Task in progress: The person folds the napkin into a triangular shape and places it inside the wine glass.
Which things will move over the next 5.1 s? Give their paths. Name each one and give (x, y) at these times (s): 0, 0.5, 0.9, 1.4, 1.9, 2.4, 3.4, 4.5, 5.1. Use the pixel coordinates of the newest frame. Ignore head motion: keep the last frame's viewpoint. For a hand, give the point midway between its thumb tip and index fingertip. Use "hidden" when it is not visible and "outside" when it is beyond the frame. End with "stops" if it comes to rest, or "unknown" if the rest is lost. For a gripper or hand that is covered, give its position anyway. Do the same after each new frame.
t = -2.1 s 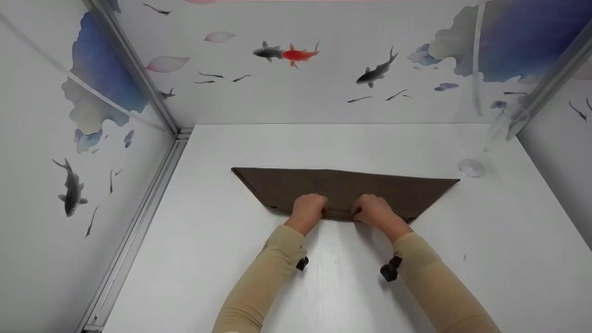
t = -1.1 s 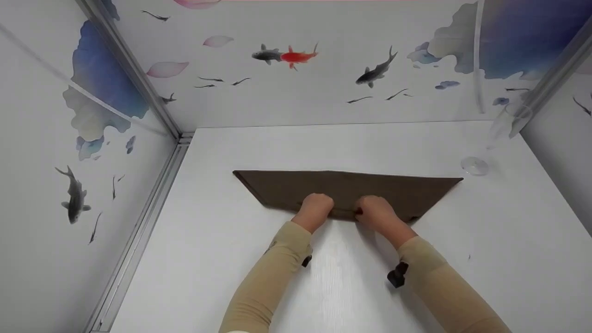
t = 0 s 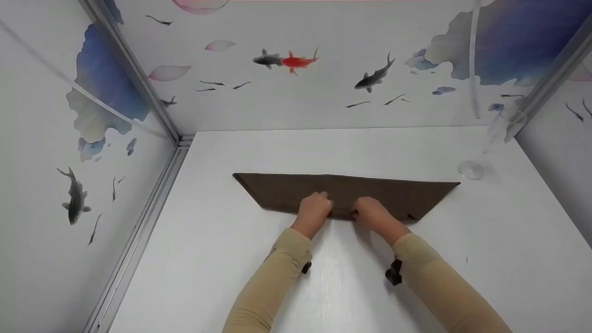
right hand: (358, 217) (358, 214) (358, 213) (357, 213) (356, 215) (355, 214) (365, 214) (393, 220) (392, 220)

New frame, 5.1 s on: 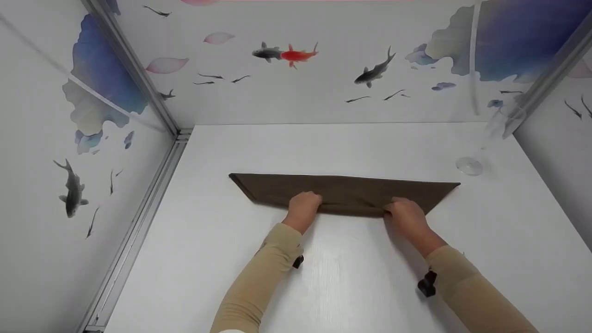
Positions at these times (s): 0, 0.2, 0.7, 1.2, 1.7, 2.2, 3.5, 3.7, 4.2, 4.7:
left hand: (320, 207) (314, 206) (297, 203) (294, 203) (294, 203) (295, 201) (296, 209) (296, 209) (296, 204) (296, 201)

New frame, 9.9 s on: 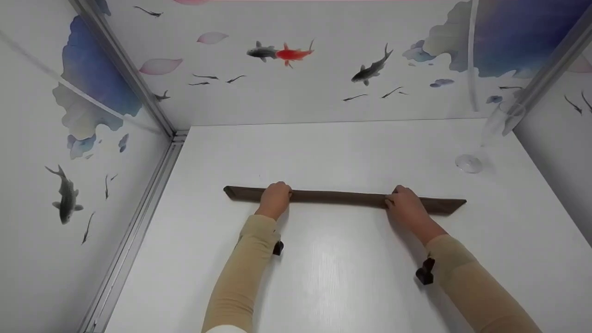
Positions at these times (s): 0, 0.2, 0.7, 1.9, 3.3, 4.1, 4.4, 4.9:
left hand: (294, 195) (294, 195) (295, 194) (299, 194) (331, 194) (329, 197) (329, 196) (331, 190)
right hand: (390, 203) (389, 201) (383, 199) (343, 208) (344, 205) (343, 198) (342, 195) (344, 191)

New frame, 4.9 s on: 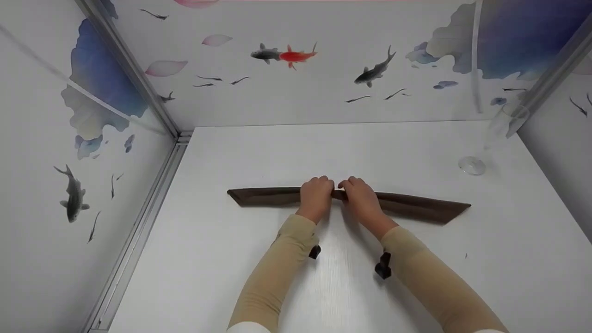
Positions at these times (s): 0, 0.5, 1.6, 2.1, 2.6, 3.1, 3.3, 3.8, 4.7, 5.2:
brown cloth napkin: (339, 194) (341, 180) (347, 152) (350, 152) (349, 163) (357, 169) (357, 171) (361, 180) (356, 172) (349, 176)
left hand: (333, 191) (337, 179) (349, 152) (348, 152) (353, 161) (359, 163) (361, 167) (373, 160) (364, 140) (361, 143)
right hand: (346, 192) (351, 181) (361, 155) (365, 150) (368, 151) (374, 148) (375, 150) (375, 143) (355, 169) (349, 182)

